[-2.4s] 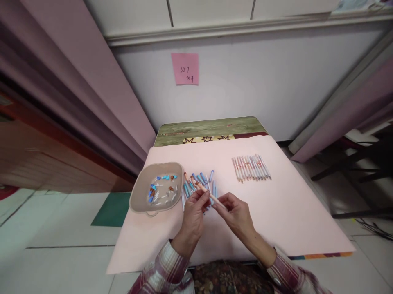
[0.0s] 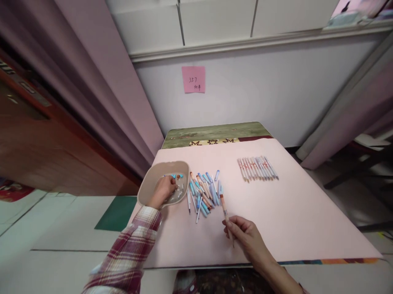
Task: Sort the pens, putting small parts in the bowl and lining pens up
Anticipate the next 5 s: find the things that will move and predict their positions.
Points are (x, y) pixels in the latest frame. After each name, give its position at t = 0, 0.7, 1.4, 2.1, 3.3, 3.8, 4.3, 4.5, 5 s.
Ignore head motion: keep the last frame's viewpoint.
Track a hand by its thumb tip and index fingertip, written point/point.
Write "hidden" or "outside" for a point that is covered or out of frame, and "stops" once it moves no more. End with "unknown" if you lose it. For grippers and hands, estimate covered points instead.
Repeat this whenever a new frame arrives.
peach pen with brown top: (227, 217) (225, 215) (226, 220) (281, 197) (290, 202) stops
right hand: (227, 222)/(224, 226) (230, 227)/(225, 226) (231, 228)/(229, 227) (286, 207)/(284, 206) (229, 188)/(226, 192) (226, 189)/(223, 189) (225, 188)/(223, 189) (225, 190)/(222, 190) (201, 183)/(204, 184)

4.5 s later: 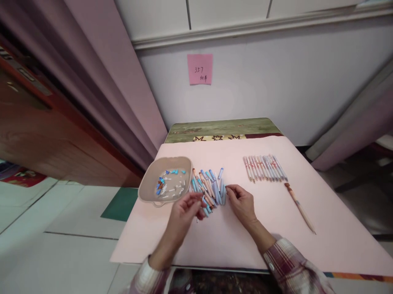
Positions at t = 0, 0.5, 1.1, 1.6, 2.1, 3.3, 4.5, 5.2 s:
short peach pen upper section: hidden hidden (224, 181) (234, 190) (243, 191) (225, 181) (229, 182) (233, 180)
left hand: (201, 200)/(201, 195) (199, 216)/(198, 212) (203, 200)/(203, 195) (205, 202)/(204, 201) (210, 205)/(213, 201) (167, 184)/(168, 183) (213, 177)/(212, 177) (229, 180)/(229, 181)
right hand: (228, 190)/(226, 190) (203, 181)/(206, 182) (227, 186)/(227, 185) (233, 195)/(233, 191) (241, 195)/(240, 196) (227, 182)/(230, 183) (233, 181)/(233, 180) (235, 180)/(234, 181)

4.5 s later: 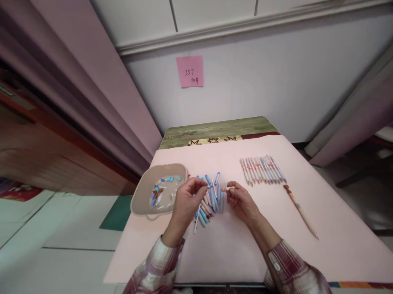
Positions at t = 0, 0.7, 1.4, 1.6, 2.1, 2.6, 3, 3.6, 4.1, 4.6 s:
short peach pen upper section: (226, 189) (229, 187) (229, 189) (228, 191) (219, 194) (209, 194) (187, 208) (181, 222) (182, 226) (198, 230)
thin white pen refill: (197, 219) (197, 219) (197, 219) (197, 219) (197, 219) (197, 219) (197, 219) hidden hidden (231, 202)
left hand: (207, 187)/(206, 187) (225, 189)/(225, 189) (227, 189)/(226, 184) (228, 191)/(226, 185) (219, 190)/(215, 190) (209, 191)/(203, 190) (185, 201)/(185, 196) (182, 218)/(183, 208) (183, 222)/(187, 214) (201, 235)/(201, 228)
right hand: (230, 189)/(230, 187) (232, 188)/(231, 188) (231, 189)/(230, 190) (228, 192)/(227, 192) (227, 191)/(219, 197) (223, 196)/(223, 203) (227, 192)/(226, 197) (198, 232)/(196, 233) (196, 233)/(196, 231) (229, 219)/(221, 214)

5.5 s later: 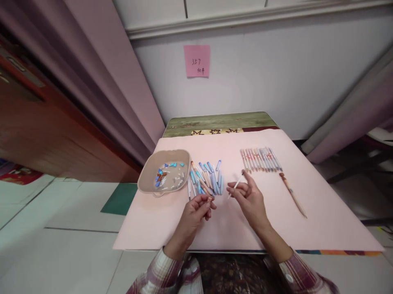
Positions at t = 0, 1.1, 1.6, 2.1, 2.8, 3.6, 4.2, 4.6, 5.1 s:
short peach pen upper section: (209, 200) (204, 193) (209, 193) (219, 189) (220, 188) (217, 191) stops
thin white pen refill: (235, 188) (223, 189) (229, 201) (235, 195) stops
left hand: (212, 202)/(213, 201) (207, 196)/(207, 195) (211, 197)/(211, 194) (178, 170)/(181, 169) (210, 178)/(206, 177) (215, 182)/(212, 180) (214, 186)/(211, 183) (214, 188)/(211, 185) (217, 189)/(215, 182)
right hand: (231, 188)/(241, 171) (220, 196)/(216, 198) (212, 202)/(211, 199) (220, 193)/(218, 192) (220, 192)/(219, 191) (218, 195)/(217, 195) stops

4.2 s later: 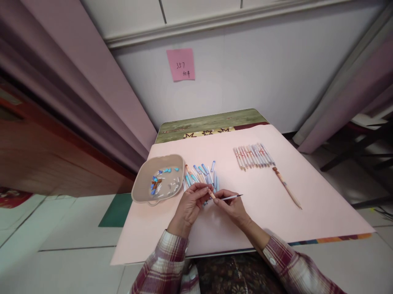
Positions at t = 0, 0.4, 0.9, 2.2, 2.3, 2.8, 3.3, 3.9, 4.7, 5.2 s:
short peach pen upper section: (212, 194) (212, 195) (212, 194) (207, 201) (206, 201) (203, 200) (201, 202) (167, 196) (178, 196) (182, 196)
thin white pen refill: (230, 198) (230, 198) (231, 197) (222, 189) (223, 190) (221, 193) (212, 196) (179, 185) (198, 189) (204, 190)
left hand: (208, 189)/(206, 187) (208, 191)/(205, 188) (212, 192)/(209, 185) (213, 197)/(211, 198) (210, 198)/(209, 199) (208, 199)/(207, 198) (201, 203)/(201, 198) (170, 196)/(171, 191) (187, 192)/(186, 192) (192, 192)/(190, 193)
right hand: (214, 200)/(213, 200) (214, 200)/(213, 199) (214, 199)/(213, 199) (220, 192)/(216, 194) (219, 193)/(216, 195) (216, 197)/(213, 196) (216, 203)/(214, 190) (205, 194)/(209, 197) (240, 183)/(237, 180) (241, 184)/(237, 183)

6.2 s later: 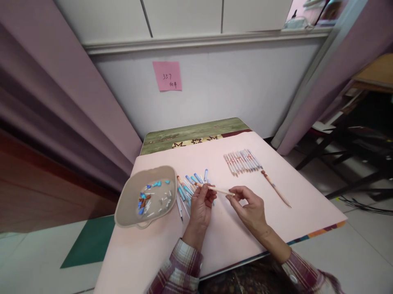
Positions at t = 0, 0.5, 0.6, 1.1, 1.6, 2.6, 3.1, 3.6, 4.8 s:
short peach pen upper section: (201, 185) (200, 186) (200, 186) (202, 187) (205, 188) (208, 187) (215, 189) (221, 186) (224, 188)
peach pen barrel: (223, 191) (220, 192) (218, 192) (219, 196) (220, 199) (220, 208) (226, 211) (230, 209) (231, 210)
left hand: (208, 186)/(209, 185) (206, 186)/(208, 187) (206, 186)/(209, 186) (207, 186)/(209, 188) (209, 187)/(212, 190) (213, 192)/(217, 195) (223, 196)/(223, 200) (222, 197)/(216, 194) (142, 199)/(143, 197)
right hand: (230, 196)/(231, 192) (226, 196)/(228, 197) (225, 194)/(229, 202) (221, 199)/(225, 203) (219, 200)/(224, 206) (221, 201)/(218, 215) (222, 209)/(226, 214) (229, 205)/(228, 211) (230, 206)/(228, 203)

